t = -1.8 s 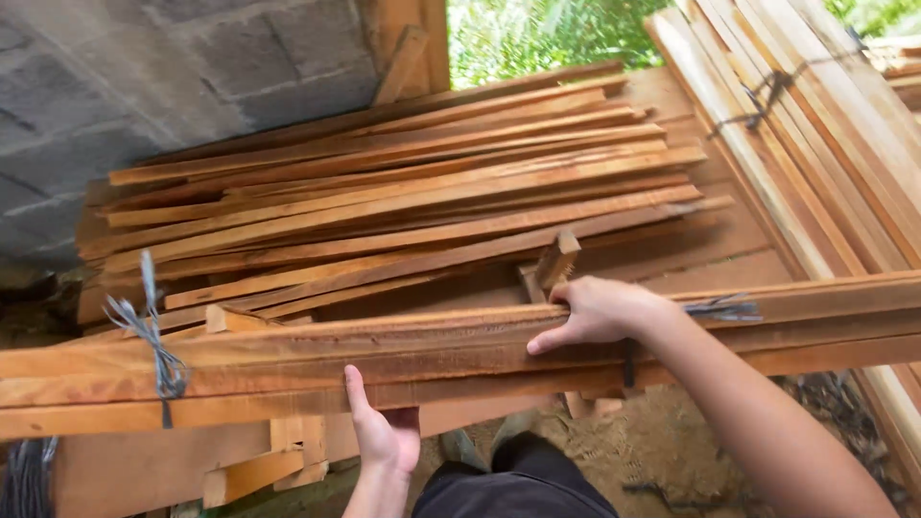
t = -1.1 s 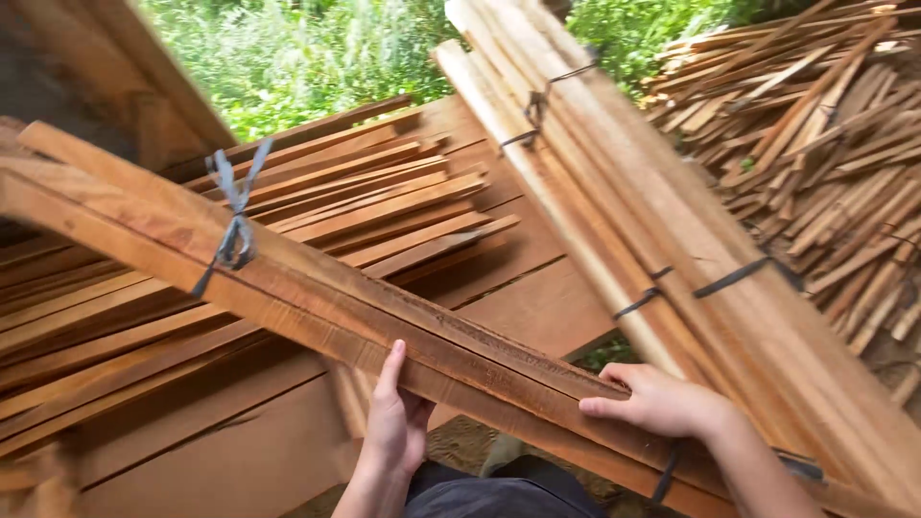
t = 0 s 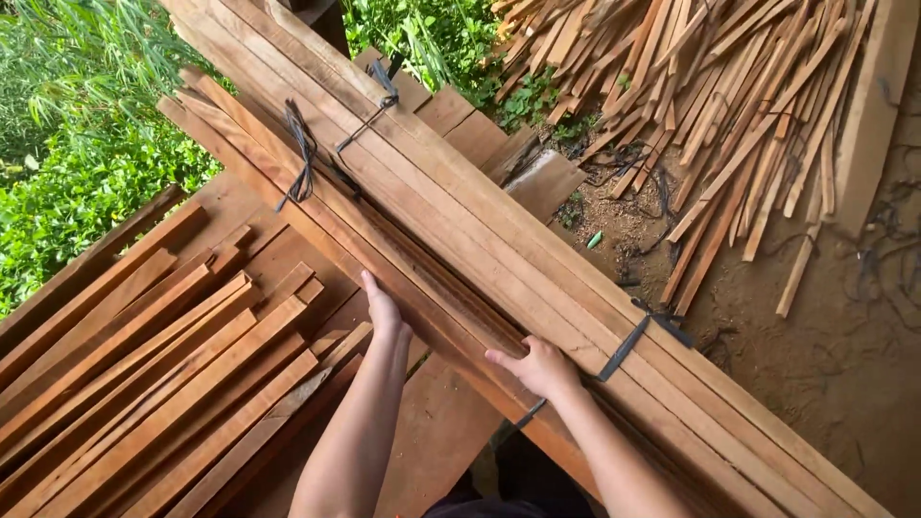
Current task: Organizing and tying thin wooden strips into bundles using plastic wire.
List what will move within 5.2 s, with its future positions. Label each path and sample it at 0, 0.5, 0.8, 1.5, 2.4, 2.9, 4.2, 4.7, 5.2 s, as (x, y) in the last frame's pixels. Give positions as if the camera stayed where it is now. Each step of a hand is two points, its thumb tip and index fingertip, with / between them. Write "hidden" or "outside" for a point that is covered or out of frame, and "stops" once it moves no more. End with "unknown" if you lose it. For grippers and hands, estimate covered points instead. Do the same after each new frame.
tied bundle of reddish wooden strips: (460, 331) (467, 327) (467, 328) (476, 334) (488, 342) (480, 342) (324, 320) stops
left hand: (363, 263)/(384, 284) (390, 274)/(394, 290) (392, 286)/(405, 305) (401, 284)/(414, 304) (415, 301)/(417, 302) (413, 303)/(413, 309) (489, 439)/(462, 401) outside outside
right hand: (491, 354)/(525, 347) (475, 386)/(509, 325) (488, 386)/(508, 321) (497, 380)/(515, 315) (496, 389)/(523, 325) (486, 388)/(514, 328) (504, 441)/(516, 399) outside outside

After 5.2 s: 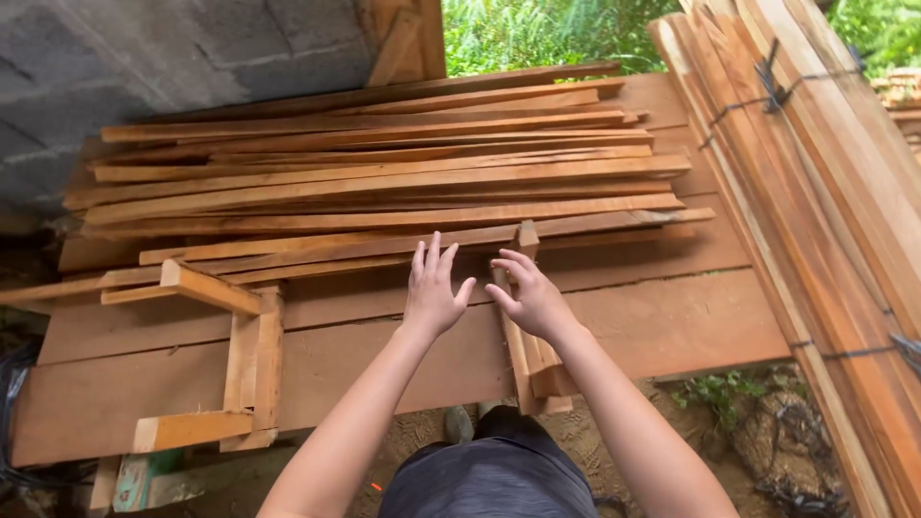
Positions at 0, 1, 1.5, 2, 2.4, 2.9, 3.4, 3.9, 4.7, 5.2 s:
light orange wooden strip: (389, 181) (389, 181) (389, 181) (422, 210) (423, 221) (397, 289) (408, 330) (418, 329) (423, 390) (427, 388)
left hand: (472, 283)/(455, 246) (374, 282)/(364, 261) (358, 239)/(351, 221) (351, 205)/(345, 181) (333, 215)/(328, 194) (302, 266)/(297, 265) (348, 323)/(340, 329) (354, 335)/(352, 312) (356, 393)/(350, 379) (359, 392)/(354, 378)
right hand: (491, 294)/(492, 266) (398, 286)/(405, 271) (402, 240)/(411, 227) (449, 198)/(456, 167) (440, 203)/(450, 177) (409, 264)/(444, 272) (420, 302)/(451, 315) (428, 319)/(438, 297) (433, 386)/(447, 370) (435, 387)/(452, 375)

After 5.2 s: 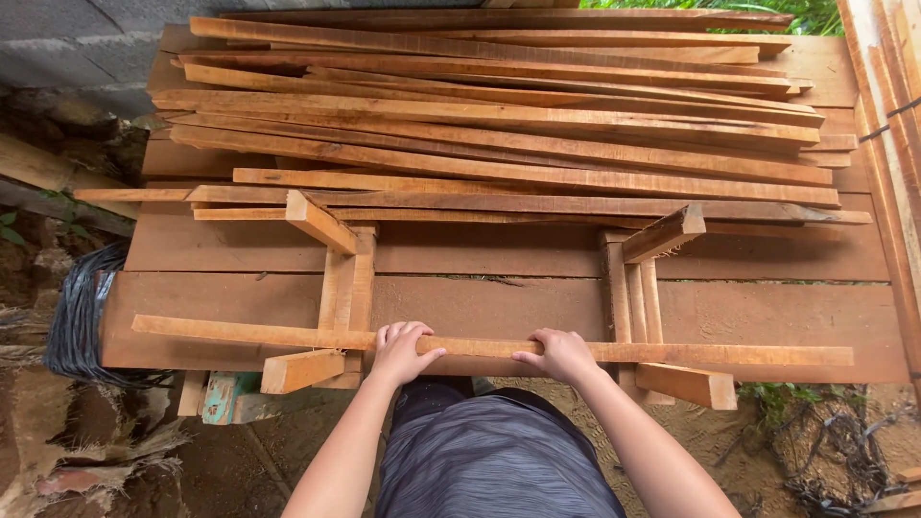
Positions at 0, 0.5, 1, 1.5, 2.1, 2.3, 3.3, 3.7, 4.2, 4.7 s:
left hand: (442, 352)/(431, 336) (437, 362)/(425, 347) (442, 353)/(438, 339) (457, 363)/(444, 345) (457, 352)/(446, 335) (459, 351)/(444, 336) (458, 352)/(437, 342) (459, 351)/(436, 343) (454, 253)/(446, 228) (418, 233)/(420, 201)
right hand: (519, 357)/(532, 345) (522, 368)/(535, 348) (515, 356)/(530, 345) (513, 365)/(526, 344) (510, 351)/(522, 339) (506, 350)/(523, 343) (499, 352)/(529, 350) (499, 351)/(529, 349) (542, 244)/(556, 215) (548, 246)/(556, 213)

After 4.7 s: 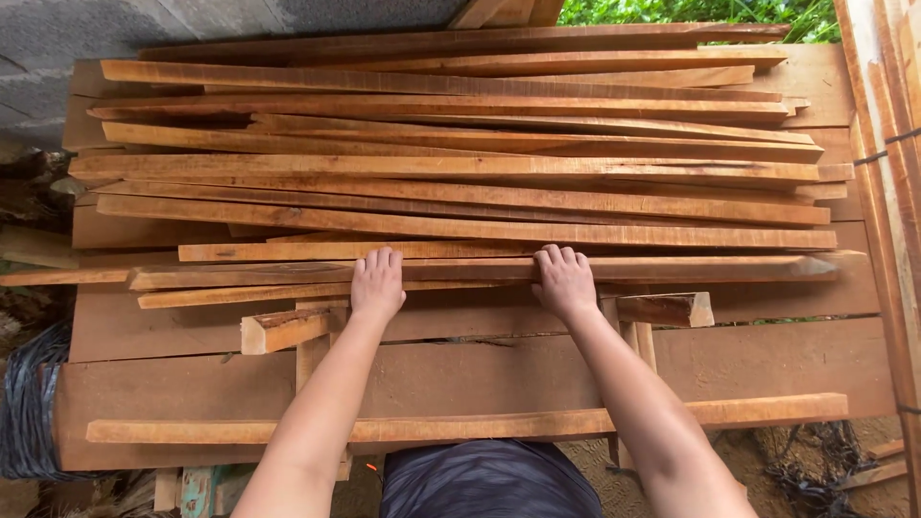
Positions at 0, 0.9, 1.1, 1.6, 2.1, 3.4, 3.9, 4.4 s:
light orange wooden strip: (468, 426) (468, 426) (468, 426) (468, 426) (468, 426) (482, 410) (480, 374) (480, 401)
dark brown wooden strip with tapered end: (475, 269) (495, 399) (481, 402) (478, 381) (489, 437) (494, 439) (493, 470) (493, 470)
left hand: (396, 290)/(394, 257) (423, 397)/(401, 390) (435, 407)/(415, 389) (428, 381)/(416, 357) (437, 437)/(421, 398) (418, 425)/(435, 393) (436, 376)/(426, 370) (447, 426)/(425, 404)
right hand: (535, 293)/(541, 258) (563, 388)/(579, 366) (537, 403)/(553, 379) (527, 368)/(537, 352) (531, 414)/(542, 393) (540, 429)/(509, 404) (515, 378)/(512, 363) (495, 420)/(515, 402)

